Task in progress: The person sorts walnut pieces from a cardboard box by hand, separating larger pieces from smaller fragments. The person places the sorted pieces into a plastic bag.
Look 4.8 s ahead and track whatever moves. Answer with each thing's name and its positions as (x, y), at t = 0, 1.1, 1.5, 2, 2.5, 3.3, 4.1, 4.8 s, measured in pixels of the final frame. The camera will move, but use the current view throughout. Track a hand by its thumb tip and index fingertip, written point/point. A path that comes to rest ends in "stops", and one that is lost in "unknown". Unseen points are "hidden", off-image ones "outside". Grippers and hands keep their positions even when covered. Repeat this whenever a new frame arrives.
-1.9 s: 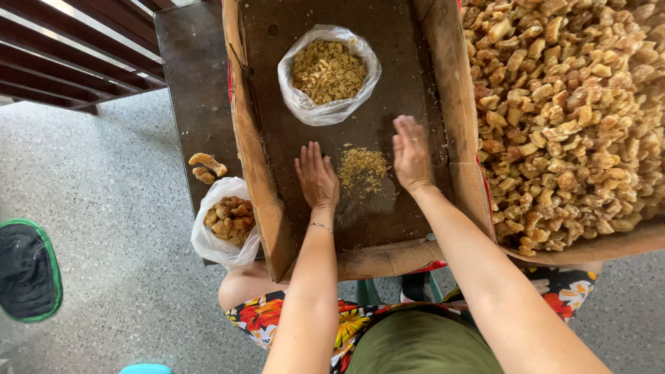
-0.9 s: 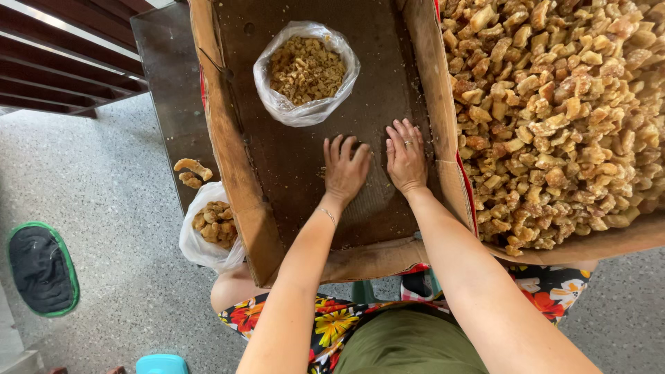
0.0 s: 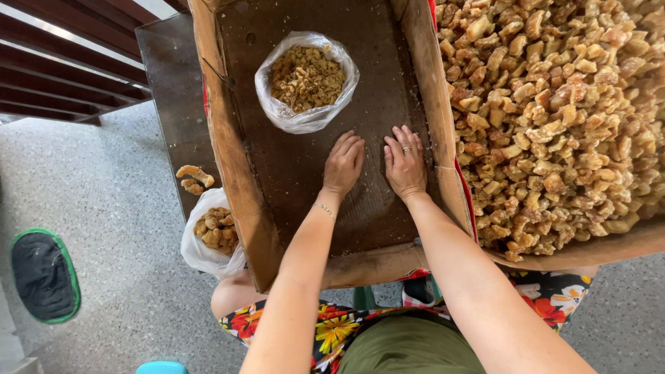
small pile of walnut crumbs: (348, 152) (351, 160) (344, 169) (344, 169) (344, 169) hidden (351, 175) (359, 172)
left hand: (361, 148)/(362, 139) (370, 158)/(358, 163) (314, 71)/(313, 86) (303, 49)/(298, 57) (317, 70)/(312, 66) (301, 184)/(291, 169) stops
right hand: (387, 147)/(388, 138) (385, 149)/(388, 138) (385, 149)/(389, 138) (385, 150)/(389, 140) (387, 150)/(390, 140) (323, 186)/(324, 165) (360, 168)/(359, 166) (371, 155)/(368, 146)

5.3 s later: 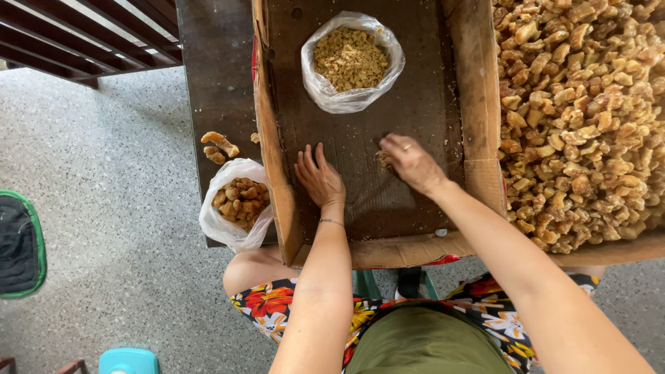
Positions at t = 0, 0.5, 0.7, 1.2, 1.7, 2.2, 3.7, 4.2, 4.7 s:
small pile of walnut crumbs: (383, 158) (383, 156) (383, 155) (383, 151) (383, 137) hidden hidden hidden hidden
right hand: (390, 158)/(383, 142) (394, 148)/(391, 125) (374, 167)/(371, 144) (390, 167)/(378, 157) (384, 138)/(376, 132) (358, 36)/(354, 36) (406, 179)/(406, 163) (381, 163)/(380, 146) (401, 181)/(394, 175)

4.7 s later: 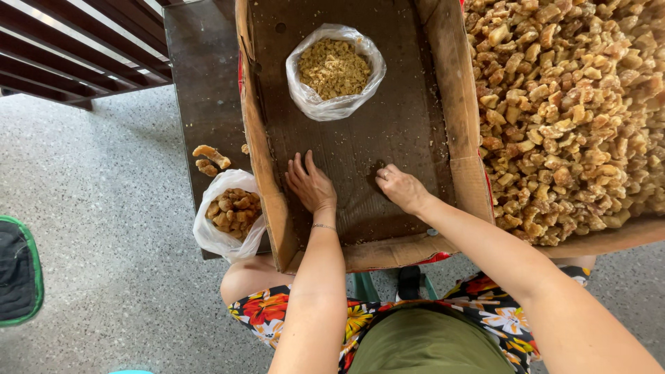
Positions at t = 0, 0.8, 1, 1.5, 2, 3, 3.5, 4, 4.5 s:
clear plastic bag of small walnut fragments: (335, 72) (335, 72) (335, 72) (330, 77) (335, 122) (306, 148) (151, 88) (180, 102) (169, 97)
left hand: (315, 167)/(308, 151) (315, 166)/(308, 150) (315, 166)/(307, 149) (299, 88)/(267, 84) (315, 154)/(313, 131) (279, 183)/(261, 150) (154, 127)/(115, 99) (201, 138)/(172, 120) (302, 106)/(301, 93)
right hand: (388, 185)/(380, 180) (350, 62)/(342, 60) (345, 35)/(341, 30) (343, 52)/(361, 17) (338, 90)/(342, 67) (329, 90)/(330, 85) (173, 23)/(168, 17) (216, 68)/(207, 61) (367, 101)/(348, 110)

